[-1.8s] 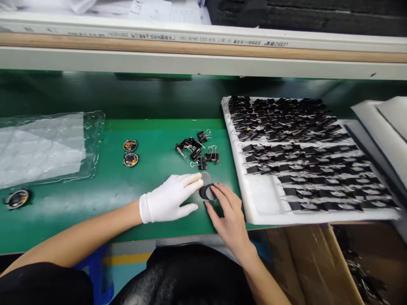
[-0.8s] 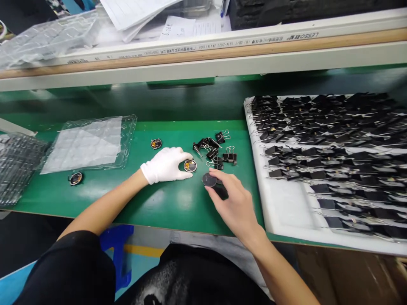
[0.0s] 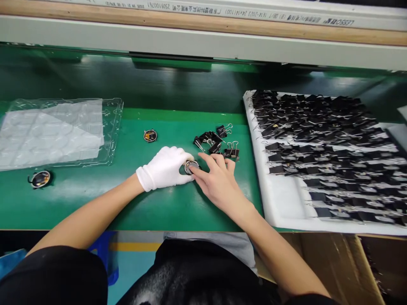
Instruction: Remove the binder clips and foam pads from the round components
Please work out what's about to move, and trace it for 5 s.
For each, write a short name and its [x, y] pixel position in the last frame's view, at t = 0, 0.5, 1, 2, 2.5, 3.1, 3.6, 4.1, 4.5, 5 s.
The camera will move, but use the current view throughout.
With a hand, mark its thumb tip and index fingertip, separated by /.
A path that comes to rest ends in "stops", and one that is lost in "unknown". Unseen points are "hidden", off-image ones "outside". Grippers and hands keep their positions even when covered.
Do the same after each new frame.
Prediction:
round watch component: [191, 168] [191, 169] [185, 172] [181, 189] [184, 198] [189, 199] [189, 199] [191, 175] [193, 170] [186, 178]
gray round foam pad: [193, 167] [191, 168] [186, 173] [182, 189] [185, 199] [190, 200] [189, 199] [191, 174] [193, 169] [187, 176]
black binder clip: [198, 141] [198, 141] [202, 184] [195, 199] [197, 199] [198, 199] [198, 199] [184, 168] [184, 169] [178, 176]
black binder clip: [214, 148] [214, 148] [214, 148] hidden hidden hidden hidden [214, 152] [211, 147] [199, 191]
left hand: [192, 174]/[192, 161] [194, 177]/[192, 160] [178, 184]/[192, 158] [184, 196]/[176, 185] [186, 205]/[181, 193] [190, 204]/[188, 193] [193, 204]/[194, 190] [186, 176]/[182, 151] [185, 179]/[183, 161] [175, 181]/[175, 173]
right hand: [195, 174]/[191, 168] [202, 145]/[206, 145] [214, 186]/[215, 193] [201, 168]/[198, 149] [210, 173]/[200, 155] [211, 175]/[203, 161] [209, 174]/[202, 160] [218, 146]/[216, 147] [221, 143]/[216, 148] [209, 192]/[211, 202]

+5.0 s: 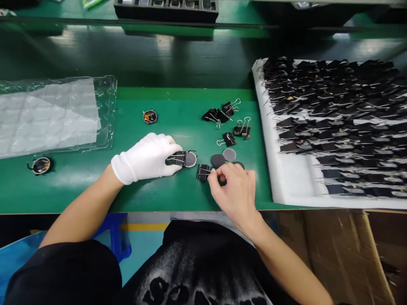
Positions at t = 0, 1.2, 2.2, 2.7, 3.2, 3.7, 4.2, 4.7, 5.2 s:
round watch component: [189, 159] [197, 170] [200, 169] [252, 160] [315, 161] [307, 158] hidden hidden hidden
round watch component: [150, 117] [150, 117] [150, 117] [150, 117] [150, 117] [150, 117] [150, 117] [150, 117] [188, 143]
gray round foam pad: [190, 158] [197, 169] [199, 168] [256, 159] hidden hidden hidden hidden hidden
dark round foam pad: [226, 174] [226, 174] [226, 174] [226, 174] [226, 174] [226, 174] [226, 174] [226, 174] [238, 176]
black binder clip: [181, 158] [189, 168] [191, 167] [238, 156] [305, 159] [296, 157] hidden hidden hidden
black binder clip: [203, 173] [207, 173] [208, 170] [268, 159] [322, 161] [320, 158] hidden hidden hidden
left hand: [178, 164]/[177, 155] [185, 172]/[183, 164] [191, 173]/[187, 162] [248, 162]/[225, 160] [295, 164]/[275, 153] [303, 166]/[276, 149] [133, 136]/[120, 122] [134, 148]/[124, 132] [182, 147]/[191, 136]
right hand: [215, 172]/[216, 182] [213, 145]/[215, 131] [224, 134]/[220, 125] [269, 168]/[266, 153] [344, 193]/[357, 181] [308, 189]/[309, 180] [232, 183]/[234, 167] [228, 178]/[234, 170] [240, 182]/[247, 167]

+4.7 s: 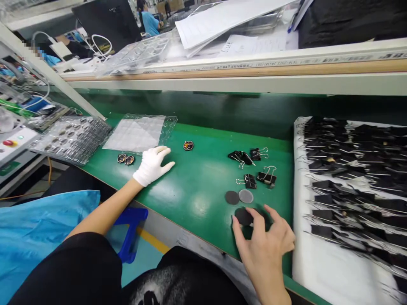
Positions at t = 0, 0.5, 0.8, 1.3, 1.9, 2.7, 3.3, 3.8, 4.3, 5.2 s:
round watch component: [188, 146] [210, 171] [222, 186] [221, 186] [219, 187] [209, 176] [207, 172] [211, 174] [216, 174] [216, 175]
dark round foam pad: [243, 216] [254, 221] [246, 205] [230, 183] [221, 186] [210, 175] [207, 172] [211, 174] [216, 175] [217, 175]
black binder clip: [250, 181] [250, 181] [250, 181] [250, 181] [250, 181] [222, 176] stops
left hand: [172, 163]/[170, 150] [205, 173]/[216, 167] [214, 196]/[219, 176] [220, 188]/[218, 189] [216, 189]/[210, 188] [209, 188]/[213, 164] [207, 177]/[205, 167] [211, 182]/[212, 170] [216, 183]/[220, 169] [218, 183]/[221, 171]
right hand: [237, 216]/[247, 211] [247, 224]/[257, 212] [245, 213]/[251, 198] [233, 186]/[231, 183] [220, 186]/[223, 184] [233, 180]/[220, 179] [225, 168]/[225, 164] [233, 149]/[249, 138] [239, 151]/[255, 141] [238, 152]/[251, 144]

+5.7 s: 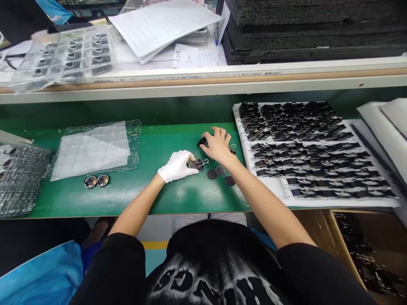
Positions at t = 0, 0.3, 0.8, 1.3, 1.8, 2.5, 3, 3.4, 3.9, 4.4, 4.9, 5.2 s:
round watch component: [192, 164] [193, 164] [182, 164] [188, 162] [190, 162] [193, 160] [194, 158] [202, 160] [275, 186] [278, 179] stops
dark round foam pad: [192, 164] [193, 164] [182, 164] [188, 162] [191, 161] [193, 159] [194, 158] [202, 159] [275, 185] [279, 178] hidden hidden
black binder clip: [198, 164] [200, 165] [177, 160] [182, 162] [185, 162] [188, 161] [188, 160] [194, 162] [266, 186] [268, 179] stops
black binder clip: [203, 141] [203, 143] [199, 150] [198, 158] [198, 158] [199, 158] [199, 157] [209, 157] [282, 186] [287, 179] [284, 181] [284, 181]
left hand: [197, 171]/[193, 162] [197, 171]/[195, 159] [183, 167]/[178, 146] [185, 167]/[185, 155] [189, 167]/[186, 158] [193, 166]/[188, 157] [194, 164]/[190, 154] [193, 149]/[197, 164] [265, 192]/[250, 182] [268, 185]/[253, 183] [224, 147]/[220, 149] [209, 178]/[207, 162]
right hand: [202, 145]/[204, 138] [203, 145]/[205, 136] [196, 151]/[196, 148] [193, 151]/[201, 152] [190, 138]/[191, 132] [193, 137]/[194, 133] [191, 135]/[190, 131] [209, 162]/[207, 151] [289, 191]/[286, 185] [293, 185]/[291, 185] [248, 198]/[240, 193] [224, 184]/[220, 173]

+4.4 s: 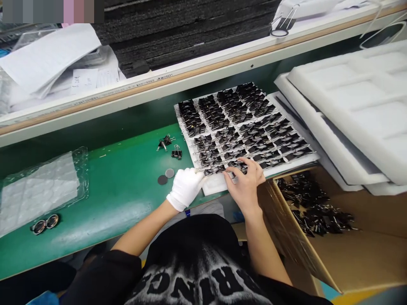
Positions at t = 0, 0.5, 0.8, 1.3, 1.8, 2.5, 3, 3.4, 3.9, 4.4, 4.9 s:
round watch component: [53, 221] [53, 221] [53, 221] [53, 221] [75, 217] [148, 190] [154, 179] [155, 179] [155, 179] [151, 177] [146, 174]
dark round foam pad: [162, 180] [162, 180] [162, 180] [163, 185] [164, 186] [161, 184] [160, 176] [156, 179] [152, 178] [152, 176] [146, 173]
black binder clip: [162, 143] [162, 143] [162, 143] [162, 143] [162, 143] [162, 143] [162, 143] [162, 143] [162, 143] [159, 148] [156, 163]
left hand: [207, 178]/[200, 179] [164, 154]/[164, 156] [160, 186]/[156, 172] [82, 222]/[67, 218] [75, 219]/[61, 215] [156, 196]/[146, 186] [160, 184]/[154, 175] [156, 182]/[155, 174] [157, 182]/[156, 174] [155, 181]/[152, 172] [147, 178]/[144, 170]
right hand: [226, 171]/[227, 172] [189, 197]/[181, 194] [170, 189]/[166, 179] [165, 189]/[162, 179] [164, 189]/[163, 180] [161, 188]/[161, 179] [156, 174]/[157, 173] [151, 181]/[151, 178] [151, 179]/[150, 176] [156, 149]/[160, 147] [153, 164]/[150, 166]

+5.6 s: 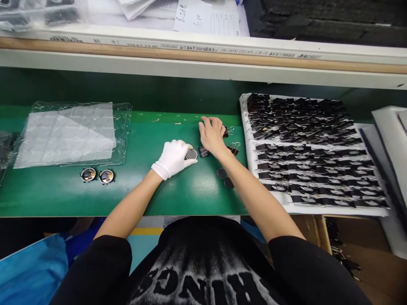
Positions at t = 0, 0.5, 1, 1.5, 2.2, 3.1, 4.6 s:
round watch component: [191, 154] [197, 153] [199, 155] [199, 155] [196, 152] [196, 156] [199, 150]
dark round foam pad: [191, 153] [197, 152] [199, 155] [199, 155] [196, 152] [196, 155] [199, 149]
black binder clip: [203, 152] [205, 152] [203, 151] [203, 151] [203, 149] [201, 150] [192, 149]
black binder clip: [233, 151] [233, 151] [233, 151] [233, 151] [233, 151] hidden [209, 150]
left hand: [196, 160]/[190, 150] [201, 159]/[195, 148] [198, 151]/[197, 149] [196, 146]/[191, 149] [200, 158]/[194, 148] [202, 162]/[194, 139] [191, 153]/[185, 148]
right hand: [200, 124]/[201, 119] [204, 124]/[203, 121] [204, 123]/[203, 122] [205, 124]/[204, 122] [206, 124]/[204, 123] [240, 136]/[234, 126] [208, 126]/[206, 121]

